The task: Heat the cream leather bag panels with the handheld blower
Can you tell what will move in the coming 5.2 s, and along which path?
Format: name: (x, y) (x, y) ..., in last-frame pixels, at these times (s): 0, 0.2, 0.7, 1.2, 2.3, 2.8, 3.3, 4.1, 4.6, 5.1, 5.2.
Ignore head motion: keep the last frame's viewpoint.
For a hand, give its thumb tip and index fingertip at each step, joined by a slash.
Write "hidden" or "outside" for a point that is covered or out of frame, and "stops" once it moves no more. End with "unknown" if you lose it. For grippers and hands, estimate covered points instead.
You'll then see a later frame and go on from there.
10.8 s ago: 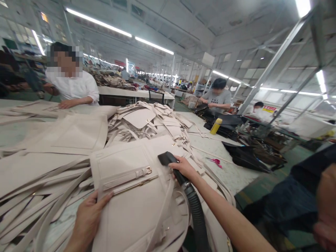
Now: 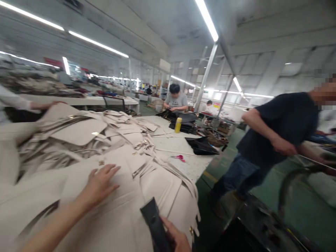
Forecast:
black handheld blower with hose: hidden (163, 210) (148, 189) (146, 192) outside hidden hidden (131, 216) outside (66, 242) (91, 245)
cream leather bag panel with zipper and straps: (100, 213) (88, 237) (84, 244) outside hidden hidden hidden outside outside hidden hidden
left hand: (115, 181)/(118, 170) (116, 219)/(124, 199) (115, 232)/(125, 217) (116, 235)/(126, 225) unknown

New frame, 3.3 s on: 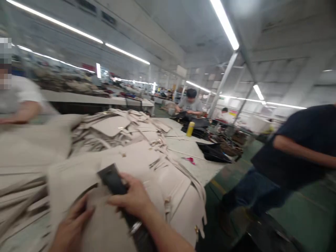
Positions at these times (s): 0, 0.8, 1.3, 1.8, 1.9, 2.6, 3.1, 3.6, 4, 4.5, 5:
black handheld blower with hose: hidden (150, 194) (97, 212) (111, 197) (125, 204) outside outside outside outside hidden hidden
cream leather bag panel with zipper and straps: hidden (127, 226) (127, 228) (123, 233) (124, 237) (136, 226) (134, 222) (130, 225) (131, 223) (126, 221) (129, 220)

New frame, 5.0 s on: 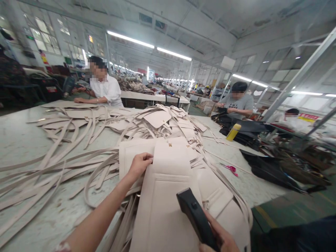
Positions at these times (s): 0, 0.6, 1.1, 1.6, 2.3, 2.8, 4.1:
black handheld blower with hose: hidden (168, 187) (161, 180) (165, 180) (172, 208) hidden (161, 197)
cream leather bag panel with zipper and straps: (168, 202) (165, 204) (166, 204) (162, 205) (160, 212) (161, 210) (165, 212)
left hand: (154, 160)/(153, 158) (150, 176)/(150, 169) (150, 180)/(151, 171) (148, 178)/(151, 174) (147, 176)/(148, 171) (152, 182)/(154, 179) (152, 176)/(154, 178)

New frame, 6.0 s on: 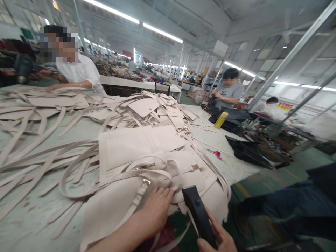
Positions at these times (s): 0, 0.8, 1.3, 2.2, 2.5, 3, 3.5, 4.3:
black handheld blower with hose: (198, 214) (172, 225) (163, 178) (185, 177) (195, 192) (198, 208) (197, 213) (187, 214)
cream leather bag panel with zipper and straps: (131, 206) (135, 207) (140, 207) (164, 195) (174, 198) (182, 206) (185, 206) (183, 209)
left hand: (164, 211)/(175, 191) (147, 194)/(161, 178) (136, 210)/(146, 199) (145, 183)/(148, 178) (160, 199)/(158, 180) (157, 203)/(166, 199) (162, 196)/(162, 194) (164, 205)/(165, 197)
right hand: (201, 236)/(202, 209) outside/(172, 213) (158, 182)/(160, 166) (186, 184)/(188, 165) (197, 209)/(199, 184) (203, 234)/(197, 198) (204, 240)/(198, 203) (195, 247)/(185, 202)

